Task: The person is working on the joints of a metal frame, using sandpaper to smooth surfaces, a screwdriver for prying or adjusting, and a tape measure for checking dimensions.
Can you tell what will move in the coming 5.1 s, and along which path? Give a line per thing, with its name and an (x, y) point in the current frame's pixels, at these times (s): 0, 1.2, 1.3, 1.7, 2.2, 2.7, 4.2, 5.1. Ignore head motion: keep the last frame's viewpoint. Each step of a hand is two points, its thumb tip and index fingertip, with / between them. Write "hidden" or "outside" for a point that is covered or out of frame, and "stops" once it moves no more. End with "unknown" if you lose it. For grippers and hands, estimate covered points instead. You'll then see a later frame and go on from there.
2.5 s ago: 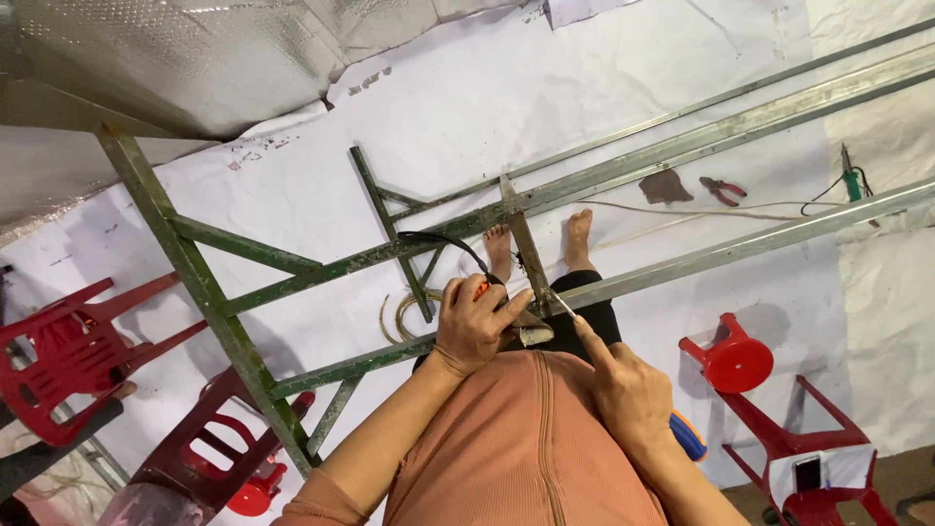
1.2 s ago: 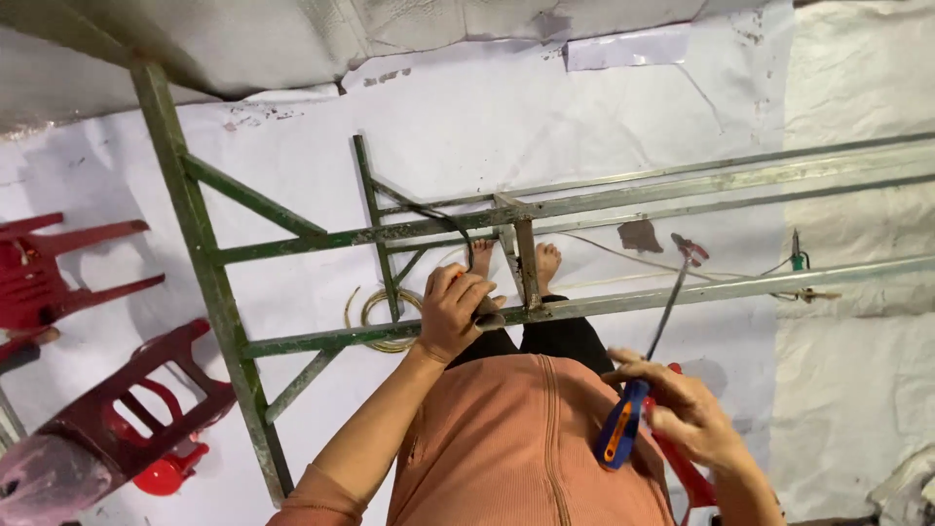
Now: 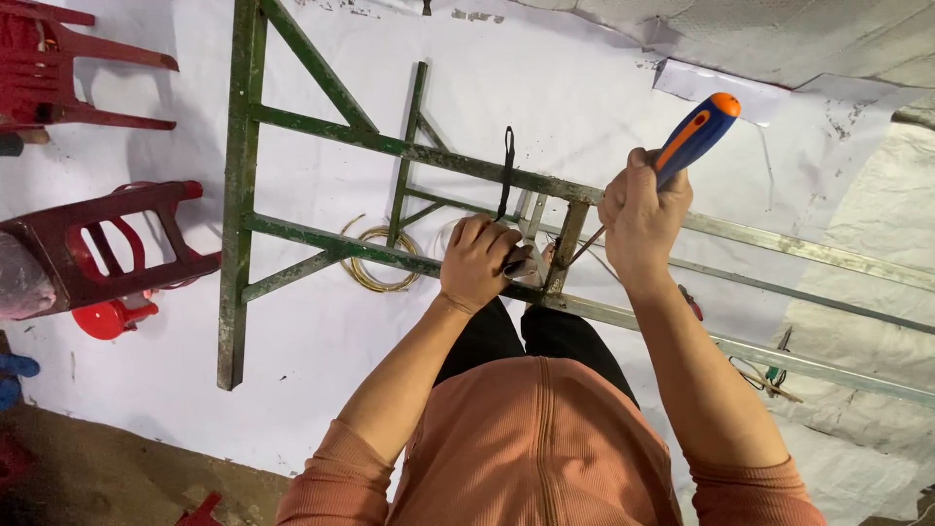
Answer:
blue and orange screwdriver: (676, 158) (669, 147) (638, 162) (640, 160) (626, 175) (676, 156) (638, 155) (628, 162)
right hand: (636, 154)/(634, 175) (626, 157)/(627, 166) (607, 171)/(609, 182) (610, 168)/(612, 178) (598, 180)/(601, 193) (627, 168)/(628, 173) (602, 164)/(605, 176) (601, 166)/(599, 179)

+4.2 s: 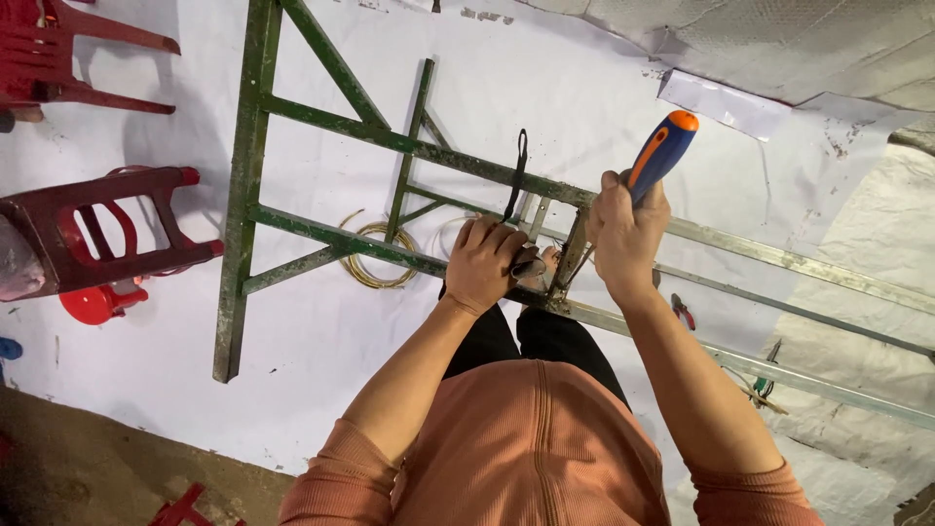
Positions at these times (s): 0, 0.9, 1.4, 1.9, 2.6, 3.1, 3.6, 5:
blue and orange screwdriver: (650, 168) (640, 174) (658, 157) (641, 171) (643, 166) (628, 179) (661, 155) (618, 173)
right hand: (613, 175)/(616, 186) (612, 176)/(610, 189) (618, 163)/(617, 178) (607, 176)/(603, 185) (608, 167)/(604, 183) (602, 178)/(600, 191) (618, 164)/(619, 176) (588, 177)/(584, 193)

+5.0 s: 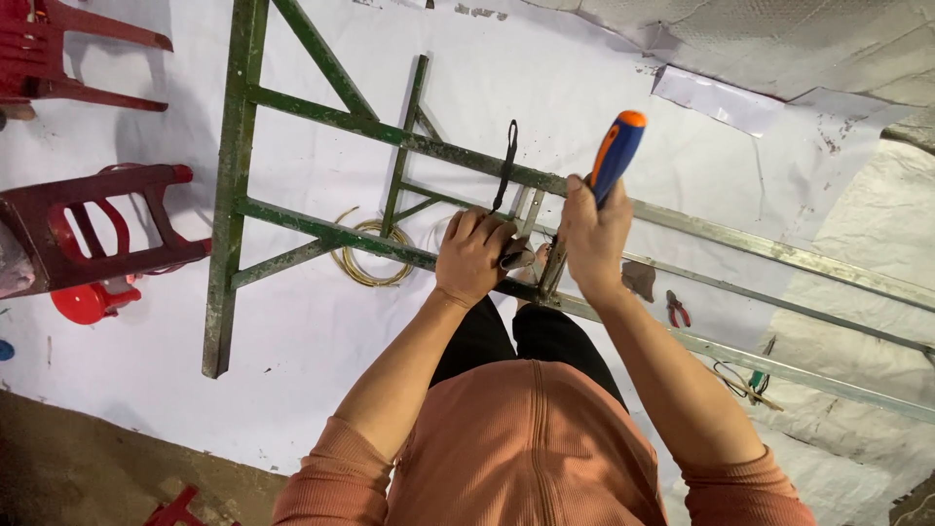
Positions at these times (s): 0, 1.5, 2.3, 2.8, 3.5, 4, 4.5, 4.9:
blue and orange screwdriver: (609, 169) (636, 148) (646, 140) (606, 159) (608, 171) (757, 197) (851, 268) (850, 329)
orange tape measure: (489, 228) (486, 227) (486, 224) (483, 224) (486, 225) (528, 259) (546, 311) (493, 339)
folded sandpaper sheet: (516, 254) (514, 253) (516, 250) (511, 250) (513, 251) (553, 277) (568, 322) (495, 291)
left hand: (520, 233)/(514, 228) (519, 231)/(512, 226) (519, 229)/(513, 225) (517, 229)/(510, 224) (519, 231)/(510, 227) (577, 266)/(550, 277) (589, 306)/(582, 320) (502, 289)/(505, 295)
right hand: (580, 174)/(576, 189) (603, 150)/(601, 168) (606, 149)/(602, 167) (578, 160)/(578, 181) (579, 178)/(581, 193) (721, 188)/(710, 208) (826, 257)/(793, 277) (770, 323)/(789, 337)

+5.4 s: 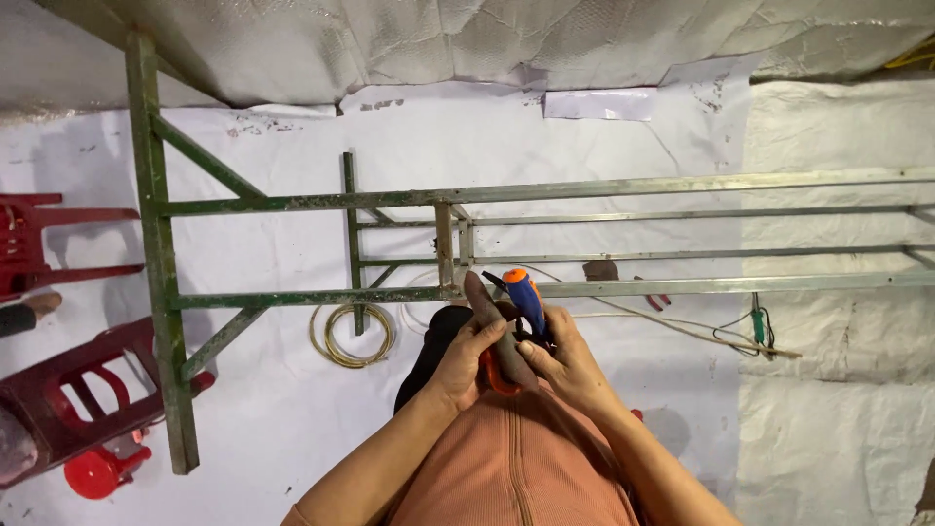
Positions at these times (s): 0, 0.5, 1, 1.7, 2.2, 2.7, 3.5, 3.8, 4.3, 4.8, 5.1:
blue and orange screwdriver: (529, 310) (488, 321) (487, 330) (515, 371) (468, 333) (418, 334) (230, 276) (223, 269) (268, 280) (257, 283) (274, 297)
orange tape measure: (500, 377) (463, 388) (467, 391) (493, 382) (453, 386) (407, 379) (265, 307) (255, 295) (318, 289) (292, 316) (315, 329)
folded sandpaper sheet: (497, 330) (473, 348) (517, 359) (539, 340) (506, 356) (523, 367) (417, 330) (424, 318) (480, 268) (449, 273) (589, 187)
left hand: (506, 316)/(504, 323) (477, 344)/(493, 323) (483, 374)/(505, 338) (512, 396)/(518, 355) (484, 367)/(491, 331) (432, 354)/(451, 329) (241, 267)/(242, 266) (228, 260)/(232, 261) (299, 260)/(288, 268) (281, 296)/(262, 267) (307, 308)/(289, 295)
right hand: (520, 340)/(527, 310) (465, 407)/(496, 330) (566, 365)/(542, 359) (543, 354)/(542, 336) (511, 361)/(528, 344) (523, 390)/(519, 371) (413, 348)/(402, 312) (437, 324)/(412, 297) (476, 288)/(456, 257) (463, 288)/(444, 244) (560, 208)/(578, 181)

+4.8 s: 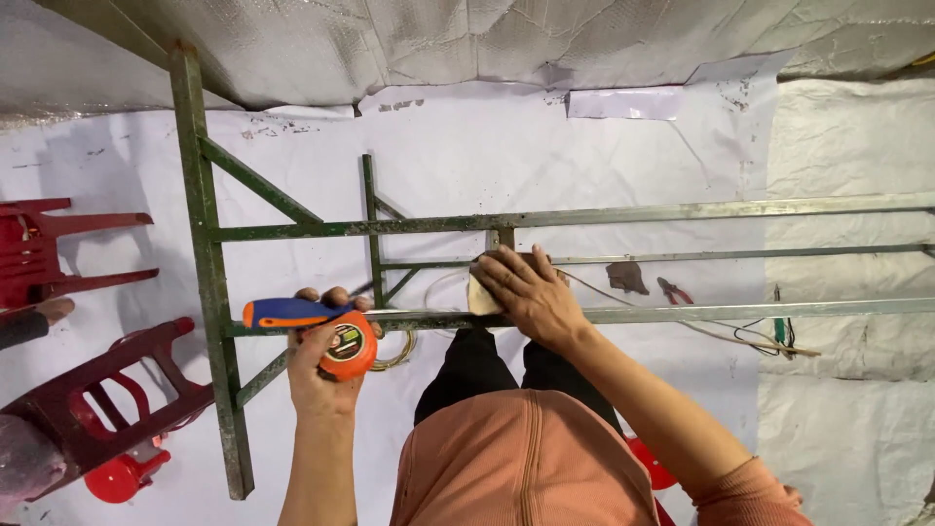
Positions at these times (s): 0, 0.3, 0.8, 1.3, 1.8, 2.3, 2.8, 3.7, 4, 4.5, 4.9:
blue and orange screwdriver: (310, 313) (326, 326) (346, 342) (341, 331) (345, 316) (375, 290) (377, 282) (382, 278) (377, 280) (373, 275) (368, 274)
orange tape measure: (346, 345) (368, 356) (362, 383) (352, 368) (364, 364) (388, 308) (382, 305) (380, 304) (376, 305) stops
folded sandpaper sheet: (489, 286) (636, 197) (560, 206) (553, 212) (496, 226) (564, 202) (671, 206) (551, 328) (516, 329) (495, 358) (500, 358)
left hand: (335, 326)/(313, 295) (360, 335)/(340, 322) (349, 407)/(346, 320) (336, 359)/(341, 323) (380, 357)/(343, 311) (385, 297)/(378, 271) (381, 297)/(370, 266) (390, 297)/(377, 263) (389, 297)/(372, 263) (388, 297)/(363, 261) (388, 294)/(360, 259)
right hand: (504, 300)/(485, 257) (606, 219)/(624, 190) (543, 228)/(562, 193) (547, 233)/(555, 200) (497, 247)/(499, 212) (544, 227)/(553, 198) (629, 230)/(653, 198) (533, 346)/(540, 311) (507, 348)/(506, 314) (499, 368)/(486, 331) (506, 362)/(486, 330)

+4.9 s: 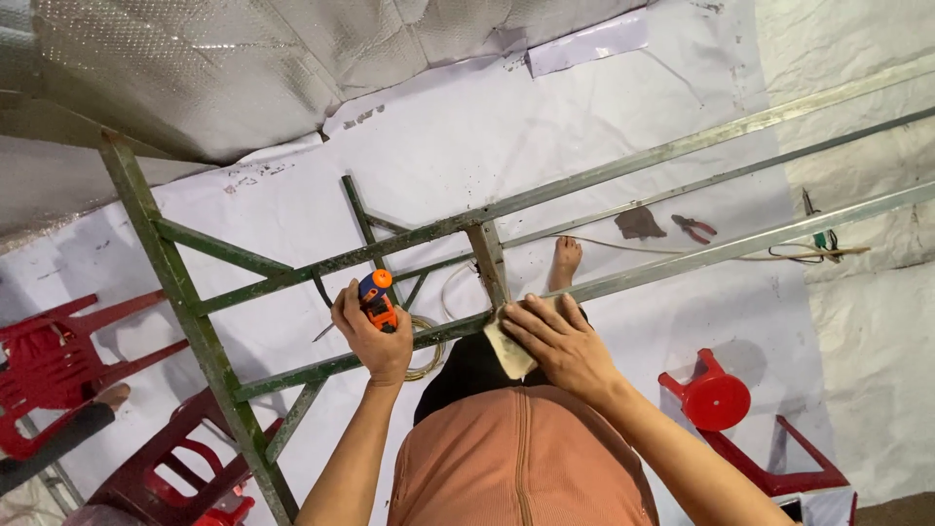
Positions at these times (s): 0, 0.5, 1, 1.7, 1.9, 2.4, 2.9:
folded sandpaper sheet: (514, 342) (464, 347) (457, 354) (499, 276) (506, 300) (522, 215) (505, 199)
right hand: (522, 344)/(493, 318) (477, 346)/(446, 329) (470, 368)/(444, 330) (510, 297)/(494, 256) (524, 315)/(498, 274) (534, 241)/(523, 199) (507, 226)/(510, 183)

